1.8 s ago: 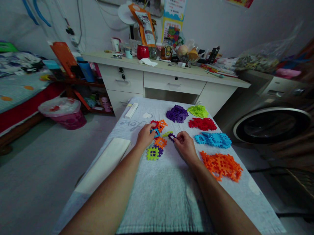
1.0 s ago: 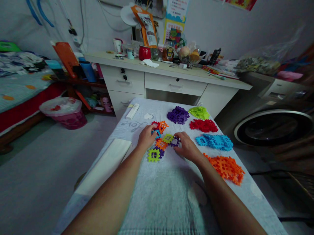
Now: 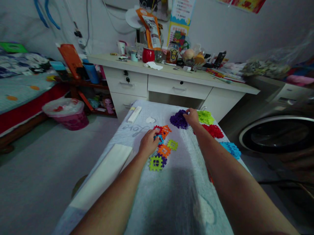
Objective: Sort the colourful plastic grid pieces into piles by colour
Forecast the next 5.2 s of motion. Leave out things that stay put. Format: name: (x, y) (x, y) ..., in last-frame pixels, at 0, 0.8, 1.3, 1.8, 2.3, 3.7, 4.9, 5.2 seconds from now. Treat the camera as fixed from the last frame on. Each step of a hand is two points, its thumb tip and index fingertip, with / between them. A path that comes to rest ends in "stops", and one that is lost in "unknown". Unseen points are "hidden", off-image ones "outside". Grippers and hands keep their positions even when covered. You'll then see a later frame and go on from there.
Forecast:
lime green grid piece: (173, 145) (172, 144) (174, 140) (203, 115) (205, 112) hidden hidden hidden
orange square grid piece: (164, 133) (164, 133) (164, 133) (164, 133) (164, 133) (165, 133) (229, 170) (233, 173)
left hand: (157, 138)/(160, 133) (156, 137)/(159, 132) (156, 137)/(159, 133) (157, 137)/(159, 133) (156, 137)/(158, 133) (155, 137)/(159, 131) (163, 142)/(163, 139) (164, 143)/(167, 140)
right hand: (185, 115)/(185, 112) (175, 149)/(171, 141) (177, 145)/(177, 138) (203, 116)/(205, 114) (208, 113)/(210, 112) (168, 137)/(165, 134) (234, 171)/(233, 173) (233, 169)/(230, 168)

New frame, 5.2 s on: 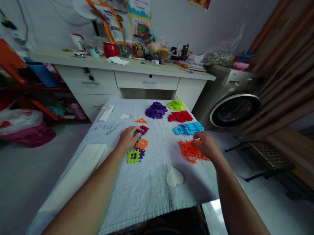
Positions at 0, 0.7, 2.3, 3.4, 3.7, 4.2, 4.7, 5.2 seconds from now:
orange triangle piece: (141, 121) (141, 121) (141, 121) (148, 122) (174, 129) (197, 141) hidden hidden
right hand: (194, 140)/(193, 140) (149, 135)/(148, 130) unknown

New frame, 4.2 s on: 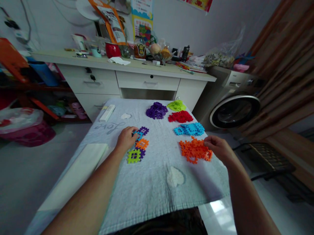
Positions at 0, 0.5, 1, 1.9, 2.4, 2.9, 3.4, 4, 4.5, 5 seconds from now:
blue grid piece: (139, 136) (139, 136) (139, 136) (141, 133) (150, 127) (150, 128) (165, 122) (184, 126) hidden hidden
right hand: (204, 143)/(204, 144) (208, 143)/(207, 144) (161, 138)/(159, 137) (142, 135)/(144, 130) (156, 127)/(154, 130) (148, 130)/(153, 125) (164, 126)/(165, 122) (180, 129)/(182, 126) (149, 137)/(150, 129) (148, 137)/(149, 130)

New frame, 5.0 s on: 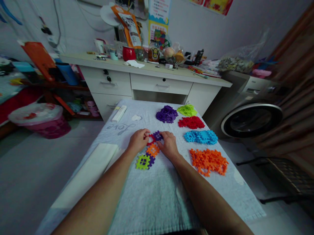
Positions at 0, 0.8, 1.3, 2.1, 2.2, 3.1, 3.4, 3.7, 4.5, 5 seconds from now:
purple grid piece: (158, 136) (166, 123) (169, 120) hidden hidden hidden hidden hidden hidden hidden
red square frame piece: (151, 140) (151, 140) (151, 140) (149, 139) (150, 138) (158, 133) (163, 128) (185, 118) (194, 118) hidden
left hand: (146, 138)/(150, 134) (146, 138)/(149, 134) (146, 137)/(149, 134) (141, 134)/(145, 131) stops
right hand: (158, 142)/(159, 134) (166, 126)/(167, 122) (168, 123)/(170, 121) (147, 145)/(153, 135) (148, 144)/(153, 135) (156, 136)/(161, 130) (162, 131)/(166, 126) (184, 120)/(187, 117) (193, 119)/(195, 117) (176, 131)/(175, 128)

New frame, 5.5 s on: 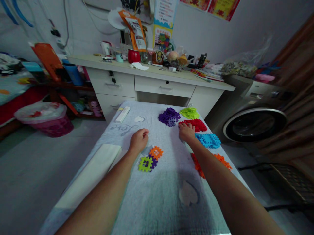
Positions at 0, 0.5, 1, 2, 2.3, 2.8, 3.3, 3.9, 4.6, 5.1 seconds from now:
orange window grid piece: (156, 153) (156, 153) (156, 153) (156, 153) (156, 153) (156, 153) (156, 153) (156, 154) (166, 145) (165, 145)
purple square grid piece: (154, 163) (154, 163) (154, 163) (154, 163) (154, 163) (154, 163) (154, 163) (154, 163) (159, 143) (160, 144)
lime green window grid piece: (146, 164) (146, 164) (146, 164) (146, 164) (146, 164) (146, 164) (146, 164) (146, 164) (153, 143) (155, 144)
left hand: (145, 136)/(149, 133) (146, 136)/(149, 133) (146, 136)/(149, 133) (146, 136)/(149, 133) (146, 136)/(149, 133) (146, 136)/(149, 134) (146, 136)/(149, 133) (146, 136)/(149, 133) (155, 145)/(156, 139) (156, 147)/(159, 139)
right hand: (181, 129)/(179, 126) (183, 129)/(181, 127) (191, 121)/(190, 119) (196, 121)/(194, 121) (198, 120)/(196, 121) (197, 125)/(196, 125) (188, 126)/(186, 124) (160, 159)/(151, 149) (164, 150)/(165, 143) (164, 150)/(165, 142)

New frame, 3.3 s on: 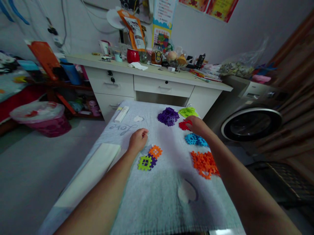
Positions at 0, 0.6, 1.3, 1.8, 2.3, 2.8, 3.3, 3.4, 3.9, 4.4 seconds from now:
orange window grid piece: (156, 151) (155, 153) (165, 145) (165, 144) (191, 148) (211, 157) hidden hidden hidden hidden
purple square grid piece: (153, 161) (153, 161) (158, 143) (159, 143) (158, 144) (158, 144) (156, 144) (156, 144) (158, 142) (168, 123)
lime green window grid piece: (145, 163) (145, 163) (153, 143) (154, 143) (155, 143) (153, 140) stops
left hand: (145, 136)/(148, 133) (145, 136)/(148, 133) (154, 144)/(155, 139) (155, 146)/(158, 138) (156, 143)/(158, 138) (154, 140)/(155, 135) (150, 138)/(151, 132) (149, 137)/(150, 132) (153, 140)/(153, 134) (151, 140)/(153, 134)
right hand: (187, 125)/(184, 123) (159, 158)/(151, 148) (164, 149)/(164, 142) (163, 149)/(164, 141) (190, 152)/(191, 141) (212, 163)/(207, 151) (179, 157)/(175, 146) (168, 155)/(165, 144) (158, 146)/(157, 136) (166, 128)/(168, 121)

